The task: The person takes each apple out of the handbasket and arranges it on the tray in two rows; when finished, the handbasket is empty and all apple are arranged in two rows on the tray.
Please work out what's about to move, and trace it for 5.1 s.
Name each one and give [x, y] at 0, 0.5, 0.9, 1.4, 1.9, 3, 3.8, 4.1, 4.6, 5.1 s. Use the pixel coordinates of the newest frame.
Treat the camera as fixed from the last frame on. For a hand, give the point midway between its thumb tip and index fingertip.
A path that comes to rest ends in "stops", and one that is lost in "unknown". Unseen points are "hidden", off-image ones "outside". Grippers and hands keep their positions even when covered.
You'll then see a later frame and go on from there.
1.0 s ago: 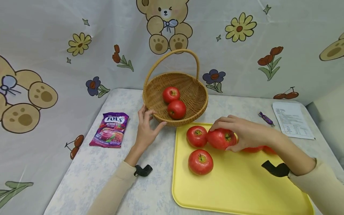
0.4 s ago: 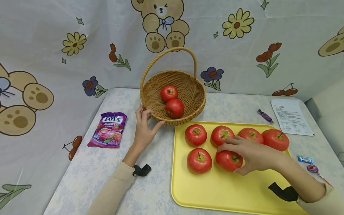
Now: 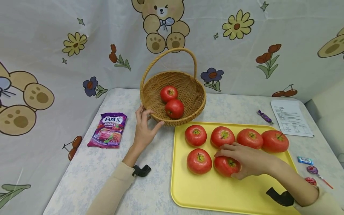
red apple: [174, 109] [174, 109] [174, 109] [174, 109] [173, 110] [177, 103] [220, 128] [238, 142] [255, 159] [255, 163]
right hand: [226, 168] [223, 159] [203, 120] [178, 110] [174, 114] [177, 107] [226, 135] [246, 148] [262, 163] [261, 166]

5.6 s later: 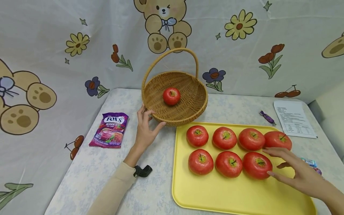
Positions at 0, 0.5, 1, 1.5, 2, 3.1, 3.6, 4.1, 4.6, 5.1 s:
red apple: [171, 96] [171, 96] [171, 96] [171, 97] [170, 97] [175, 93] [197, 90] [233, 107] [273, 136] [294, 163]
right hand: [268, 164] [245, 132] [193, 103] [173, 96] [169, 96] [174, 95] [197, 92] [234, 113] [273, 141] [292, 166]

